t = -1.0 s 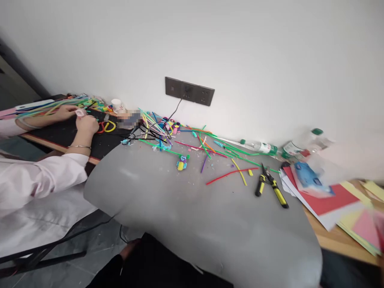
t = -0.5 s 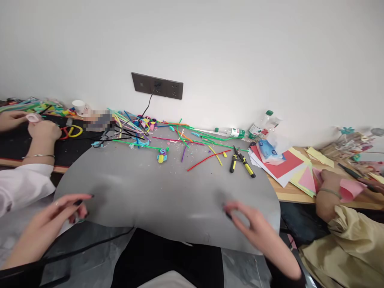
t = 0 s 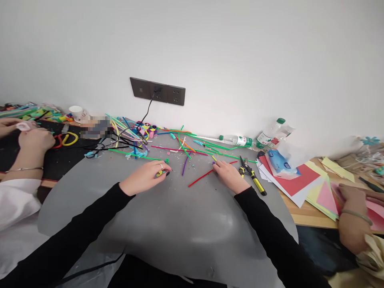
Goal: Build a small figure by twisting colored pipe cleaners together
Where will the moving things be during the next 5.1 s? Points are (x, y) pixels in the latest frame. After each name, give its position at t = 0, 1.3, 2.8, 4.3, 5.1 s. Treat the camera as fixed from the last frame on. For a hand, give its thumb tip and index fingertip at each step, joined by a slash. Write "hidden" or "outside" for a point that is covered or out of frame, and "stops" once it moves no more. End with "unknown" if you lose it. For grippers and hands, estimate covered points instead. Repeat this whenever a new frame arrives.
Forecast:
red pipe cleaner: (211, 172) (199, 136) (204, 140) (214, 137) (207, 138)
small blue, yellow and purple pipe cleaner figure: (161, 170) hidden (163, 169) (196, 141) (193, 144)
left hand: (166, 172)/(170, 173) (188, 134)/(192, 133) (183, 132)/(185, 129) (198, 146)/(195, 138) (196, 149)/(192, 140)
right hand: (219, 170)/(215, 173) (197, 132)/(193, 133) (196, 137)/(192, 137) (210, 133)/(207, 133) (198, 135)/(198, 140)

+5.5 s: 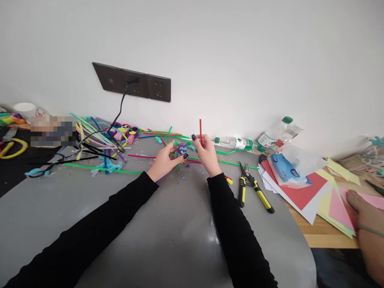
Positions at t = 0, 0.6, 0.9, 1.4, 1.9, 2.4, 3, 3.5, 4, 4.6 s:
red pipe cleaner: (202, 142) (207, 150) (203, 153) (202, 154) (203, 155) (205, 155) (207, 158) (209, 168) (208, 169) (209, 166)
small blue, yellow and purple pipe cleaner figure: (182, 151) (187, 171) stops
left hand: (186, 156)/(181, 149) (189, 166)/(188, 159) (175, 147)/(176, 138) (174, 147)/(178, 146) (177, 149)/(180, 150) (180, 147)/(177, 147) (182, 150)/(179, 148) (181, 150)/(177, 152) (180, 147)/(177, 149) (183, 151)/(179, 151)
right hand: (193, 136)/(194, 141) (200, 140)/(195, 140) (189, 145)/(183, 148) (184, 147)/(179, 149) (184, 149)/(179, 149) (185, 146)/(180, 149) (188, 146)/(182, 146) (184, 148)/(179, 148) (185, 147)/(181, 148) (182, 148)/(179, 148)

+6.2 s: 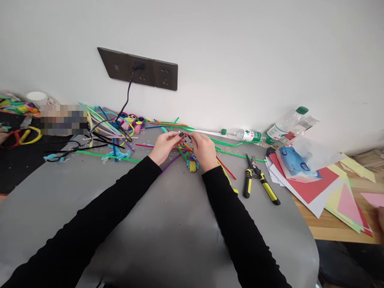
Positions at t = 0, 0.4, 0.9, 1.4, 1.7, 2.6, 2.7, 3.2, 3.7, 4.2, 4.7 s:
red pipe cleaner: (215, 156) (215, 153) (213, 156) (214, 157) (194, 138) (164, 177) (169, 180) (167, 181) (175, 157) (175, 157) (159, 123)
left hand: (185, 134)/(183, 136) (188, 139)/(183, 140) (185, 134)/(181, 137) (186, 133)/(181, 137) (174, 125)/(171, 131) (176, 126)/(172, 132) (185, 134)/(178, 139) (189, 136)/(182, 142) (191, 150)/(190, 148) (189, 147)/(191, 144) (190, 139)/(189, 132)
right hand: (191, 136)/(187, 137) (190, 136)/(185, 136) (187, 137)/(183, 139) (188, 136)/(185, 138) (192, 135)/(188, 136) (181, 140)/(183, 144) (182, 139)/(184, 141) (183, 140)/(189, 143) (200, 134)/(205, 131) (203, 127)/(202, 131) (198, 129)/(198, 131)

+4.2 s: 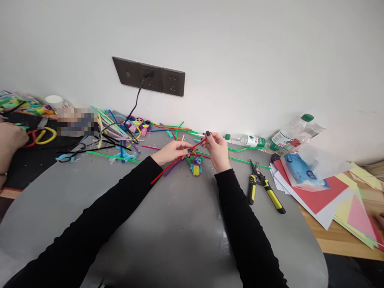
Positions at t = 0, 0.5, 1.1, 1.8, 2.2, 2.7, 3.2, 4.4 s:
red pipe cleaner: (179, 160) (165, 126) (153, 106) (156, 100) (175, 106) (201, 102) (182, 95) (185, 95)
left hand: (193, 151)/(195, 148) (194, 143)/(193, 136) (188, 137)/(183, 141) (186, 136)/(181, 142) (189, 139)/(185, 142) (189, 141)/(186, 143) (187, 136)/(183, 139) (188, 137)/(183, 141)
right hand: (207, 131)/(207, 135) (203, 133)/(202, 135) (187, 140)/(190, 143) (189, 143)/(190, 145) (189, 141)/(190, 144) (188, 143)/(191, 147) (188, 140)/(190, 142) (191, 141)/(190, 142)

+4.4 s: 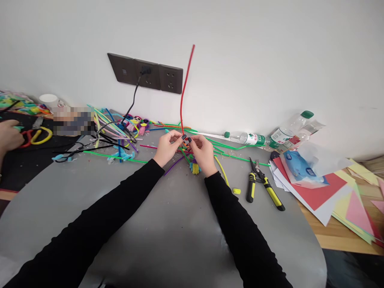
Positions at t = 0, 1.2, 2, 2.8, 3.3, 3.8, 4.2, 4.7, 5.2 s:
red pipe cleaner: (183, 93) (216, 111) (218, 121) (216, 144) (219, 143) (215, 152) (213, 156) (216, 145) (215, 145)
left hand: (186, 136)/(182, 139) (191, 146)/(189, 148) (190, 141)/(186, 142) (185, 137)/(183, 139) (187, 137)/(186, 142) (185, 139)/(183, 141) (184, 134)/(181, 136) (187, 143)/(187, 143) (183, 143)/(185, 145)
right hand: (190, 139)/(189, 140) (192, 135)/(193, 138) (195, 133)/(198, 142) (192, 139)/(186, 137) (195, 139)/(188, 140) (190, 139)/(187, 144) stops

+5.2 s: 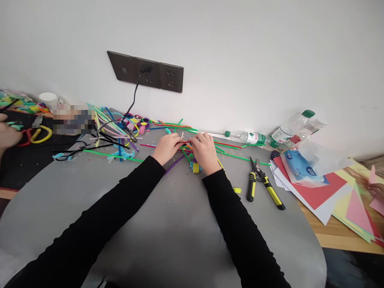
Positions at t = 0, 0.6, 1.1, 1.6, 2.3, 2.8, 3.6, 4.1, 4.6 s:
red pipe cleaner: (216, 144) (215, 151) (213, 159) (216, 143) (213, 157) (209, 160) stops
left hand: (183, 142)/(185, 144) (189, 138)/(185, 140) (187, 136)/(185, 139) (186, 144)/(186, 145) (184, 137)/(184, 140) (187, 134)/(186, 137) stops

